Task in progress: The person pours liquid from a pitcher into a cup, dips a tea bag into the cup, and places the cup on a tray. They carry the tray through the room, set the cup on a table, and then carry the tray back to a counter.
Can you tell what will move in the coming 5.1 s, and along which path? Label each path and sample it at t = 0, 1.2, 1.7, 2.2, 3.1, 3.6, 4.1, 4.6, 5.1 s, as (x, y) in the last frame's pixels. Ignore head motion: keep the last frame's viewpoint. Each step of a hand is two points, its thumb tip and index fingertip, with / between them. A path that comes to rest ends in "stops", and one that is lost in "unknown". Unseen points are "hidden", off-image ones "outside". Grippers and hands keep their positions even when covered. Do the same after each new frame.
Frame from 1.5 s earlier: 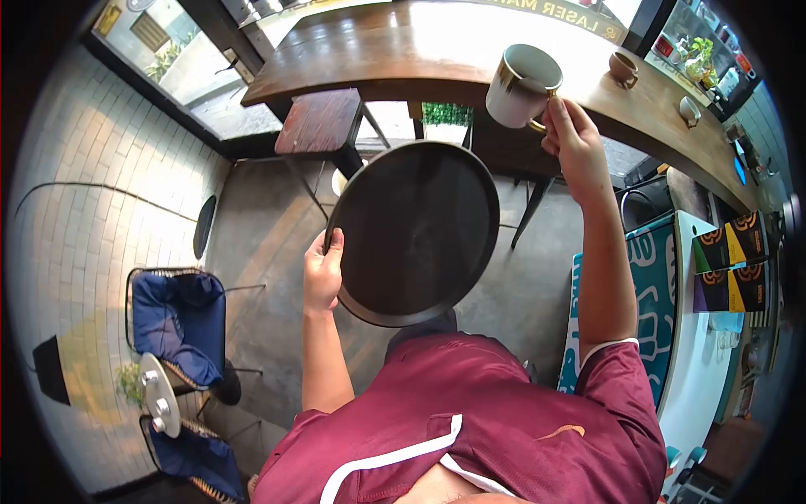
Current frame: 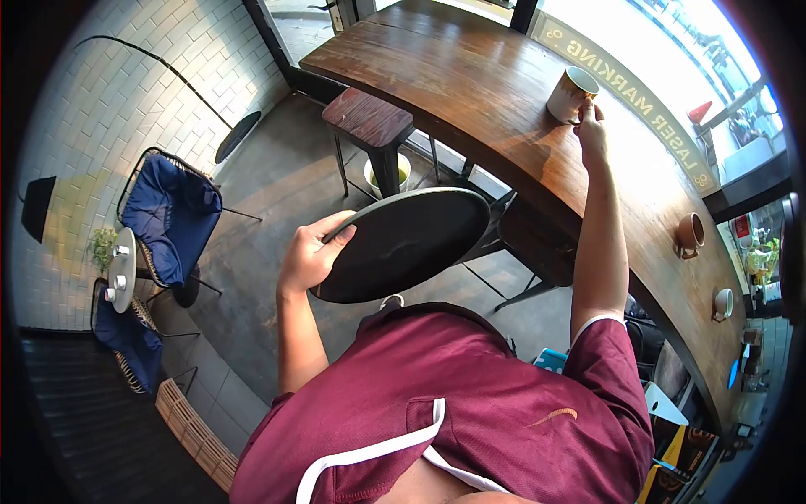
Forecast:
round dark serving tray: (399, 244) (313, 269) (184, 334) (150, 312) (108, 302) (113, 310) (112, 303) (112, 291) (141, 271)
white mug with gold handle: (121, 251) (121, 251) (121, 251) (121, 251) (121, 251) (122, 251) (119, 248) (119, 225) (164, 220)
left hand: (354, 224)/(355, 212) (225, 324)/(238, 334) (164, 391)/(165, 379) (141, 356)/(148, 354) (100, 334)/(108, 335) (103, 340)/(109, 341) (98, 333)/(106, 340) (97, 323)/(102, 328) (112, 287)/(119, 285)
right hand: (586, 96)/(577, 102) (427, 165)/(426, 169) (230, 260)/(230, 268) (163, 246)/(166, 256) (120, 253)/(126, 253) (126, 255)/(132, 253) (123, 251)/(129, 245) (128, 230)/(134, 224) (179, 231)/(187, 237)

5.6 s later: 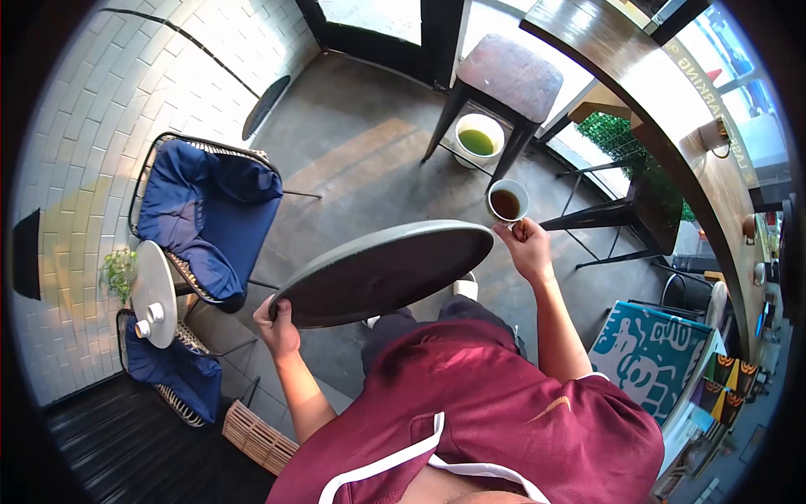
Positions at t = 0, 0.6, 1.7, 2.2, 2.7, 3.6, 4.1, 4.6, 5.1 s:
round dark serving tray: (382, 272) (402, 232) (432, 228) (382, 241) (298, 275) (258, 308) (335, 437) outside outside
white mug with gold handle: (508, 202) (480, 150) (477, 125) (471, 141) (295, 196) (214, 315) (320, 446) outside outside
left hand: (282, 294)/(292, 289) (308, 249)/(313, 250) (371, 273)/(370, 275) (319, 294)/(316, 289) (273, 340)/(280, 323) (283, 385)/(277, 363) (397, 476)/(382, 461) outside outside
right hand: (498, 225)/(525, 238) (480, 155)/(489, 169) (491, 130)/(489, 136) (476, 151)/(477, 157) (324, 214)/(328, 198) (242, 304)/(234, 276) (244, 421)/(227, 410) outside outside

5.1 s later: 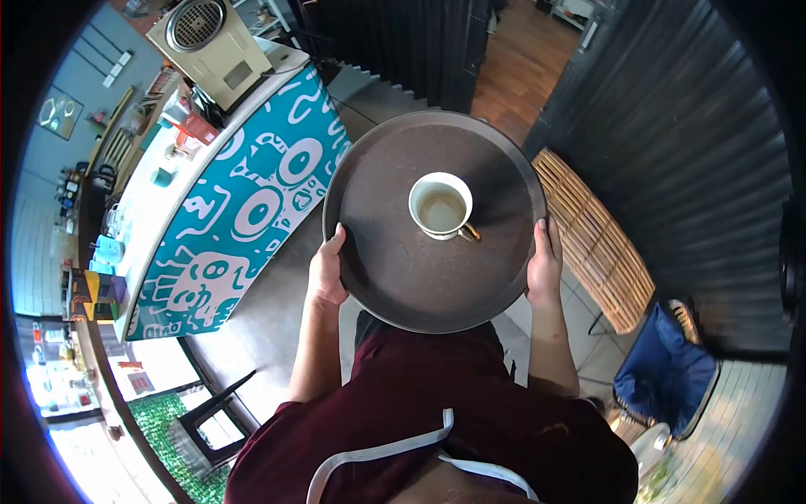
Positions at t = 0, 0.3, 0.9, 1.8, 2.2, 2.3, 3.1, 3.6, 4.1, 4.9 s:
round dark serving tray: (435, 222) (406, 130) (373, 28) (314, 0) (296, 0) outside (261, 4) (241, 7) (203, 38) (157, 88)
white mug with gold handle: (441, 207) (412, 113) (380, 16) outside outside outside outside (237, 4) (199, 34) (151, 88)
left hand: (339, 222)/(356, 220) (323, 140)/(332, 146) (316, 37)/(323, 47) (277, 18)/(282, 30) (264, 19)/(270, 29) (262, 13)/(267, 21) (237, 25)/(241, 33) (223, 21)/(228, 26) (191, 52)/(196, 54) (155, 95)/(158, 99)
right hand: (546, 217)/(536, 201) (498, 113)/(491, 111) (437, 12)/(437, 15) outside outside outside outside outside (209, 24)/(207, 29) (153, 81)/(152, 88)

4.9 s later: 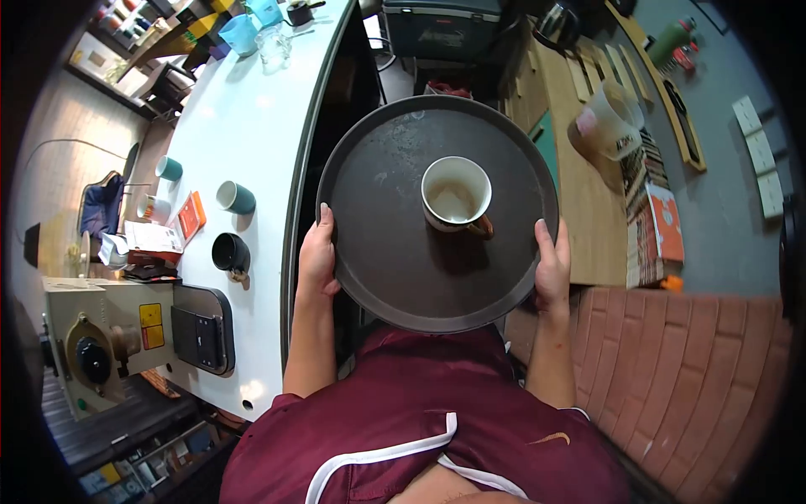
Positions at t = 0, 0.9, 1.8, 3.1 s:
round dark serving tray: (437, 213) (304, 82) (279, 97) (258, 146)
white mug with gold handle: (456, 195) (304, 48) (200, 85) (181, 177)
left hand: (323, 202)/(353, 202) (236, 123)/(254, 118) (264, 123)/(262, 152) (258, 186)/(255, 207)
right hand: (543, 218)/(542, 202) (319, 64)/(325, 61) (207, 85)/(224, 76) (194, 163)/(200, 160)

